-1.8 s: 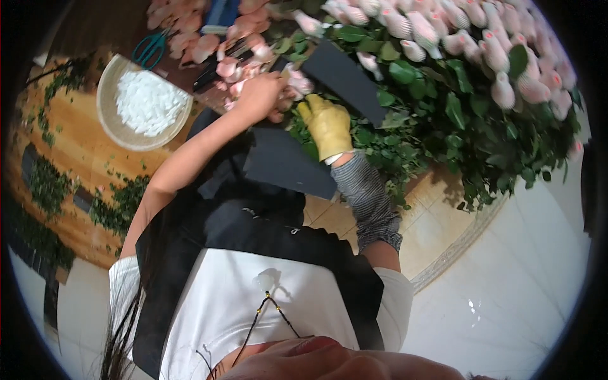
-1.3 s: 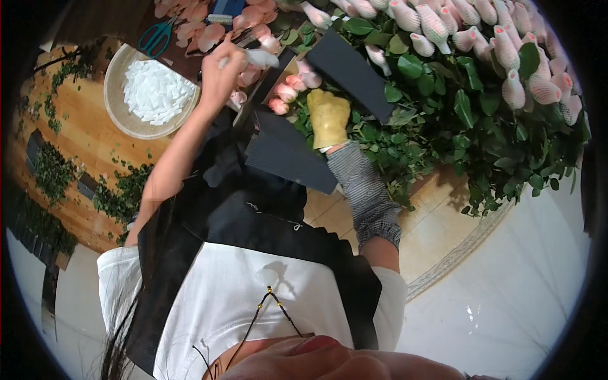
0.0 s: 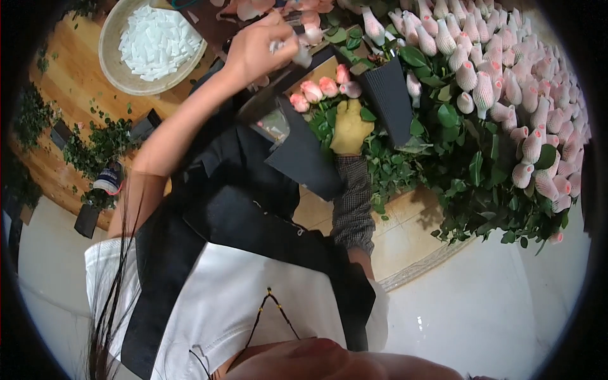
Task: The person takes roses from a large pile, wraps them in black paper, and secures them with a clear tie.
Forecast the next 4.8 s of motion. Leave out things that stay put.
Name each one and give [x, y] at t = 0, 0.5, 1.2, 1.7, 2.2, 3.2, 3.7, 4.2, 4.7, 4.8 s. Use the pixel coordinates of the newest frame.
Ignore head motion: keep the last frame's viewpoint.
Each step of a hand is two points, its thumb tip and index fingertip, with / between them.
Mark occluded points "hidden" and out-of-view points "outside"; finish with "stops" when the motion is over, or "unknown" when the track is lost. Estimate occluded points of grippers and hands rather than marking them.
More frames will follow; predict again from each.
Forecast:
pink rose with bare bloom: [351, 89] [350, 87] [349, 85] [344, 87] [361, 120] [367, 129] [366, 126] [357, 124] stops
white mesh bud sleeves: [298, 52] [338, 89] hidden hidden hidden hidden hidden hidden hidden hidden
left hand: [295, 46]/[289, 43] [338, 90]/[334, 83] [236, 77]/[233, 59] [332, 91]/[344, 74] [348, 127]/[354, 107] [352, 132]/[372, 125] [356, 129]/[356, 124] [352, 127]/[363, 118] [352, 120]/[363, 113] [348, 115]/[362, 110]
right hand: [342, 95]/[351, 89] [346, 98]/[351, 101] [345, 104]/[350, 99] [351, 107]/[361, 98] [349, 122]/[361, 111] [355, 130]/[359, 118] [355, 128]/[361, 116] [350, 128]/[359, 114] [348, 132]/[356, 117] [348, 131]/[354, 118]

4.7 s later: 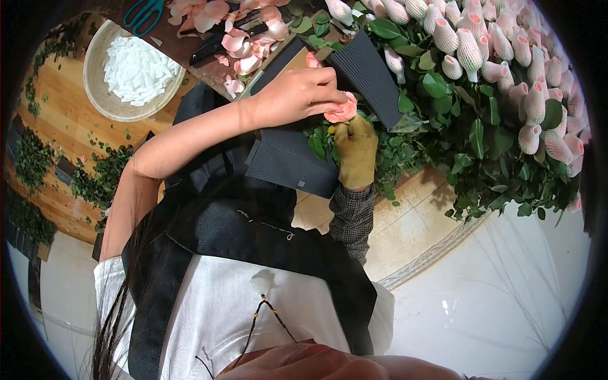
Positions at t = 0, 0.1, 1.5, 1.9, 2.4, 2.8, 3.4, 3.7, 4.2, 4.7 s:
pink rose with bare bloom: [341, 107] [340, 107] [332, 77] [328, 77] [317, 70] stops
left hand: [334, 109]/[343, 100] [329, 105]/[342, 97] [307, 66]/[304, 60] [266, 54]/[258, 55] [285, 86]/[288, 81] [284, 82]/[285, 80] [269, 74]/[278, 71] [265, 79]/[275, 75] [266, 81]/[270, 74] [276, 93]/[287, 86]
right hand: [336, 122]/[341, 105] [335, 121]/[340, 106] [331, 87]/[334, 88] [333, 101]/[337, 94] [310, 98]/[320, 94] [316, 102]/[318, 91] [298, 102]/[316, 85] [297, 104]/[313, 86] [278, 108]/[307, 90] [302, 83]/[313, 76]

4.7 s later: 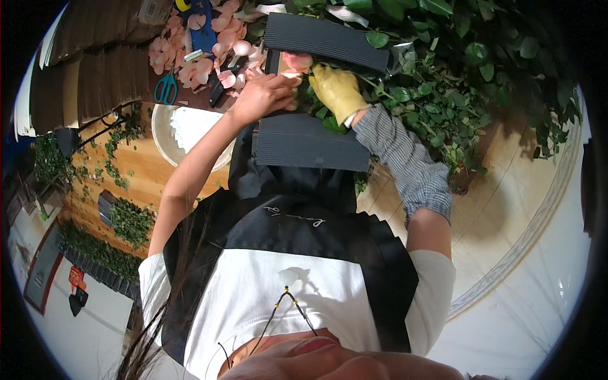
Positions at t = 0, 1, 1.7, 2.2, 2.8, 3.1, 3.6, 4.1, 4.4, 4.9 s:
left hand: [288, 99]/[293, 90] [292, 76]/[280, 62] [273, 74]/[268, 63] [245, 90]/[244, 85] [261, 72]/[267, 78] [259, 79]/[267, 85] [299, 79]/[299, 82] [294, 80]/[294, 81] [302, 81]/[302, 81] [315, 81]/[307, 85]
right hand: [310, 82]/[318, 72] [300, 68]/[294, 52] [309, 78]/[309, 63] [311, 90]/[315, 71] [304, 104]/[309, 63] [300, 107]/[308, 62] [309, 81]/[308, 60] [304, 77]/[309, 61] [302, 90]/[293, 62] unknown

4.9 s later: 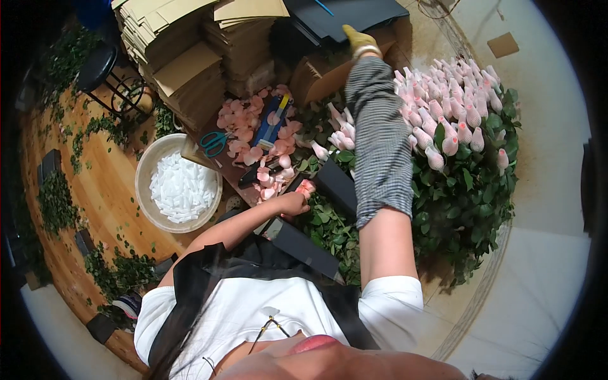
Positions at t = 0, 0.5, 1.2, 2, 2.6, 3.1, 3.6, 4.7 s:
black paper sheet: [344, 13] [369, 156] [341, 194] [361, 201] [336, 191] [345, 196] [369, 200] [369, 200]
small brown cardboard piece: hidden hidden hidden hidden hidden [216, 90] [294, 200] [306, 195]
left hand: [309, 209]/[300, 209] [300, 203]/[297, 199] [278, 191]/[272, 188] [328, 196]/[337, 184] [207, 62]/[198, 42] [221, 125]/[220, 77] [294, 190]/[278, 187] [288, 203]/[287, 199]
right hand: [344, 28]/[367, 34] [414, 174]/[415, 173] [307, 222]/[313, 202] [295, 213]/[303, 188] [300, 218]/[309, 188] [300, 220]/[309, 191] [306, 212]/[307, 203] [443, 205]/[450, 198]

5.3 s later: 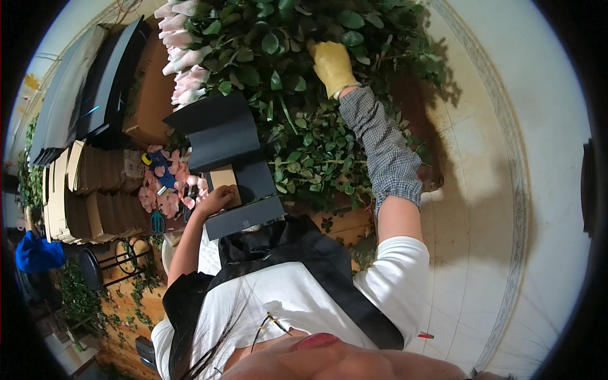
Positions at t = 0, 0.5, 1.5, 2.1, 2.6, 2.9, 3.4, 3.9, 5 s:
leafy rose in mesh sleeve: hidden hidden hidden [249, 17] [259, 2] [233, 1] [228, 160] [268, 179] [265, 182]
right hand: [318, 56]/[314, 55] [303, 28]/[300, 10] [284, 186]/[280, 182] [283, 7]/outside outside outside [263, 144]/[253, 139] [293, 141]/[290, 130] [382, 159]/[379, 145]

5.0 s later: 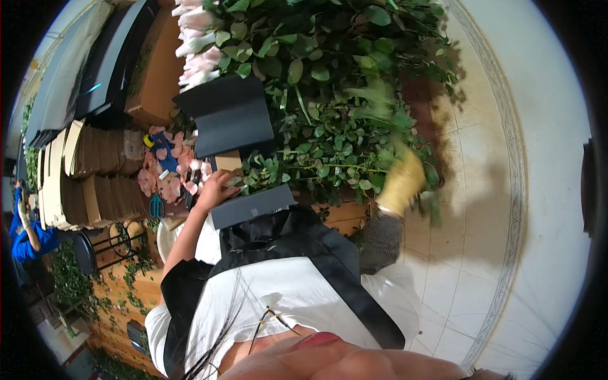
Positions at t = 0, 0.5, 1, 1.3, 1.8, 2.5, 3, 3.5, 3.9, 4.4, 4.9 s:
leafy rose in mesh sleeve: hidden hidden hidden hidden hidden hidden [284, 5] [245, 141] [279, 164] stops
leafy green stem: hidden [347, 43] [379, 58] [450, 165] hidden hidden hidden hidden hidden hidden hidden
right hand: [392, 158]/[390, 144] [337, 54]/[334, 42] [400, 80]/[397, 69] [434, 166]/[438, 153] [350, 51]/[349, 51] [333, 51]/[335, 40] [337, 6]/[337, 9] [299, 121]/[294, 118] [313, 166]/[309, 160] [323, 7]/[323, 11] outside

